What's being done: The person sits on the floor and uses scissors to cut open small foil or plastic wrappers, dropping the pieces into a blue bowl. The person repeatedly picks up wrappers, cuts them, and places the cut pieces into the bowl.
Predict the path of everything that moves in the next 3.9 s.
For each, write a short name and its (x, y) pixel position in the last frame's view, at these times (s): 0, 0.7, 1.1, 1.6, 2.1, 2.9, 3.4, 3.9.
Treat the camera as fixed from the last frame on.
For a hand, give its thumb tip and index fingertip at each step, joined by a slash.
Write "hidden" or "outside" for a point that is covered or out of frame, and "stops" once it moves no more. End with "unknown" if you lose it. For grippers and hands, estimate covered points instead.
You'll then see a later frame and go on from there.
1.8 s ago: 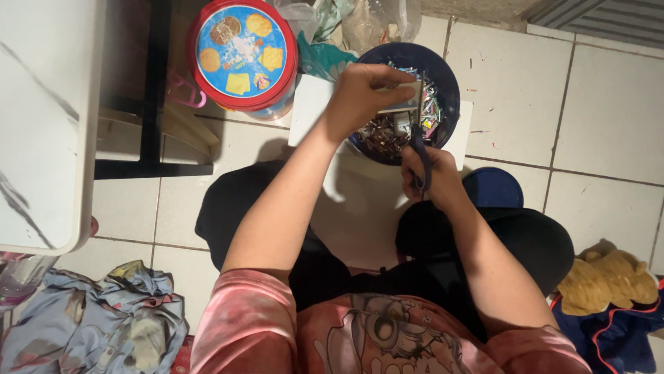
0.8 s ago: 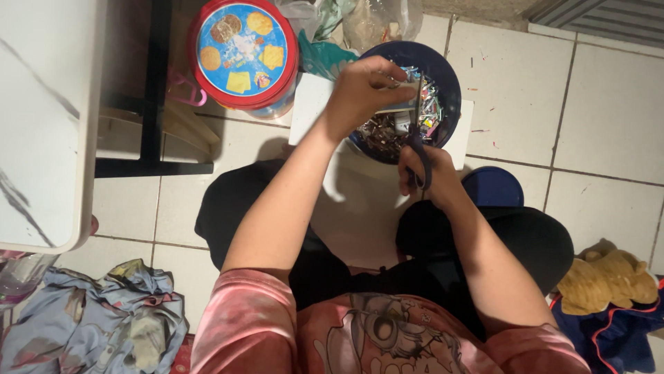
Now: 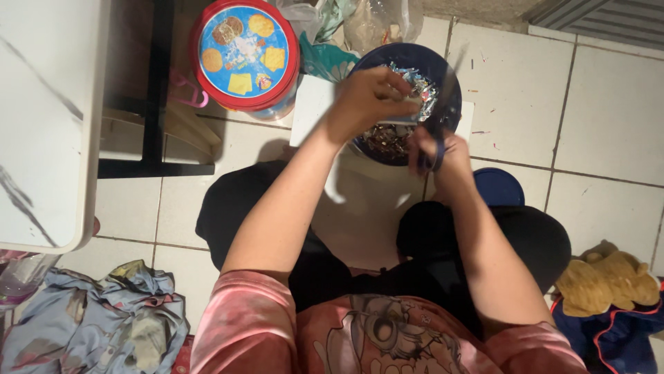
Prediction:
dark blue-handled scissors: (437, 117) (437, 113) (428, 117) (429, 116) (423, 123) (428, 116) (423, 121) (427, 116)
cream and blue wrapper: (399, 109) (403, 77) (404, 81) (403, 88) (400, 79) (402, 87) stops
left hand: (414, 109)/(407, 90) (415, 76)/(414, 78) (416, 78)/(414, 82) (420, 82)/(417, 83) (414, 78)/(412, 79) (417, 86)/(413, 87) (417, 77)/(413, 78) (417, 84)/(412, 88)
right hand: (415, 131)/(415, 146) (427, 124)/(406, 135) (413, 136)/(408, 156) (412, 132)/(414, 158) (413, 138)/(403, 159) (414, 134)/(412, 156) (408, 138)/(410, 165) (412, 134)/(412, 158)

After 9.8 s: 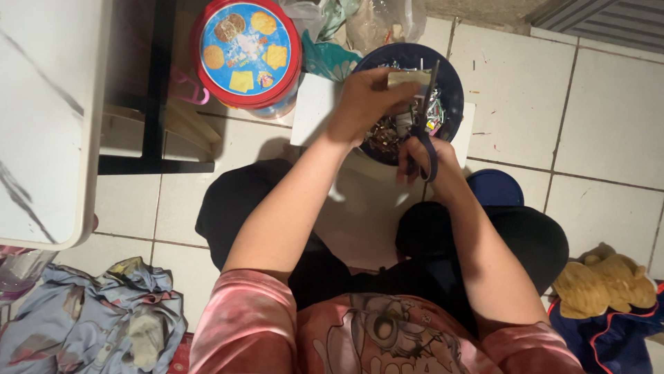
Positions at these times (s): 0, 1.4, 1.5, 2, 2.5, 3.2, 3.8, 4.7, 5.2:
cream and blue wrapper: (409, 81) (405, 78) (407, 84) (399, 71) (405, 79) (403, 76) (409, 87) (410, 83) (412, 89)

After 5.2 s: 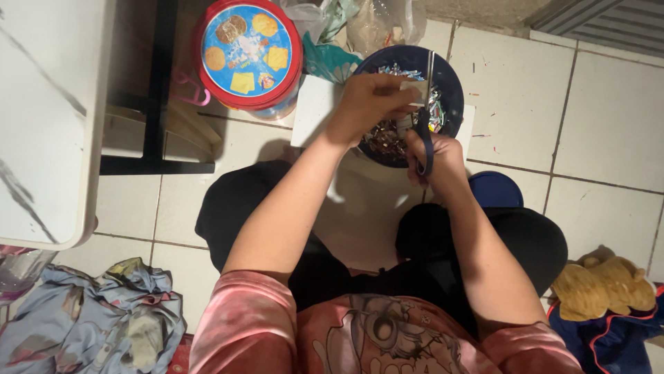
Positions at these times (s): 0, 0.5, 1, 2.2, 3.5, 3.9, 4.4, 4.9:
dark blue-handled scissors: (424, 116) (419, 122) (425, 116) (416, 125) (417, 123) (426, 120) (459, 106) (448, 105)
cream and blue wrapper: (413, 91) (410, 82) (415, 89) (412, 85) (407, 83) (404, 79) (421, 112) (419, 117)
left hand: (412, 92)/(414, 87) (411, 85)/(411, 77) (411, 88)/(413, 79) (410, 83)/(411, 78) (402, 81)/(408, 76) (403, 78)/(407, 72) (415, 114)/(418, 107) (416, 112)/(416, 99)
right hand: (410, 134)/(413, 161) (405, 138)/(407, 164) (410, 135)/(412, 161) (405, 140)/(402, 161) (405, 139)/(405, 162) (414, 134)/(410, 154) (429, 118)/(427, 118) (420, 124)/(420, 121)

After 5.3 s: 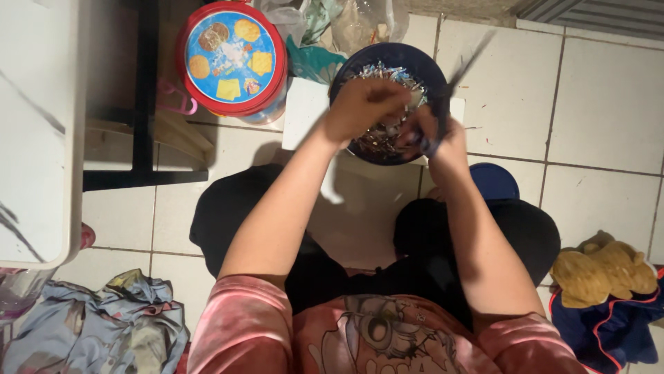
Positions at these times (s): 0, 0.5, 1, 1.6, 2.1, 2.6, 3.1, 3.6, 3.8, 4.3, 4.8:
dark blue-handled scissors: (444, 99) (404, 122) (401, 126) (409, 124) (443, 115) (456, 106) (475, 93) (491, 95) (486, 94) (424, 127) (425, 123)
cream and blue wrapper: (413, 100) (399, 91) (397, 87) hidden hidden hidden hidden hidden hidden hidden hidden
green and white wrapper with beige inside: (391, 118) (391, 118) (391, 118) (391, 118) (391, 118) (383, 94) (417, 109) (424, 109) (424, 109) (399, 82) (400, 87)
left hand: (404, 99)/(408, 94) (397, 88)/(399, 85) (394, 86)/(394, 80) (388, 92)/(389, 88) (381, 103)/(385, 81) (374, 95)/(371, 82) (389, 134)/(406, 129) (419, 147)/(423, 116) (430, 134)/(433, 117) (415, 86)/(407, 63) (417, 92)/(409, 70)
right hand: (418, 111)/(408, 124) (392, 140)/(395, 163) (391, 142)/(389, 165) (397, 141)/(404, 161) (422, 136)/(429, 148) (438, 123)/(436, 137) (444, 107)/(437, 107) (448, 104)/(449, 98) (444, 103)/(443, 99) (414, 146)/(399, 152) (412, 143)/(408, 165)

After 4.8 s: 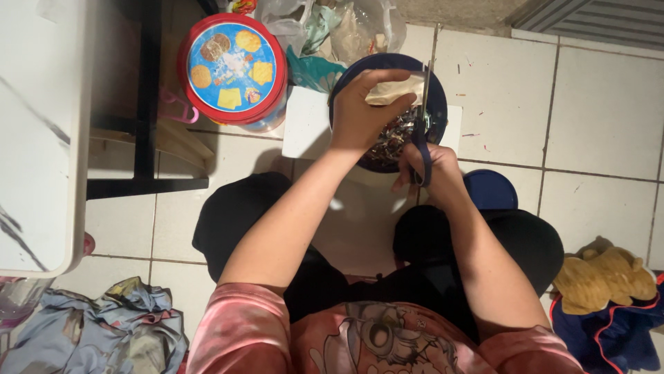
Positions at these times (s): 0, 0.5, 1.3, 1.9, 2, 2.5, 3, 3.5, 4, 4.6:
green and white wrapper with beige inside: (394, 91) (396, 95) (389, 89) (392, 95) (388, 90) (390, 91) (392, 96) (389, 92) (392, 96) (379, 98)
left hand: (411, 97)/(403, 75) (411, 103)/(405, 82) (406, 97)/(400, 73) (406, 103)/(402, 79) (403, 99)/(398, 75) (409, 102)/(403, 78) (408, 104)/(404, 81) (405, 98)/(401, 75) (407, 104)/(406, 81) (397, 107)/(396, 86)
right hand: (407, 146)/(404, 168) (407, 142)/(406, 166) (402, 146)/(399, 171) (403, 141)/(402, 168) (404, 142)/(399, 169) (400, 144)/(399, 170) (401, 141)/(402, 167) (401, 143)/(393, 168) (402, 139)/(400, 166) (409, 136)/(407, 142)

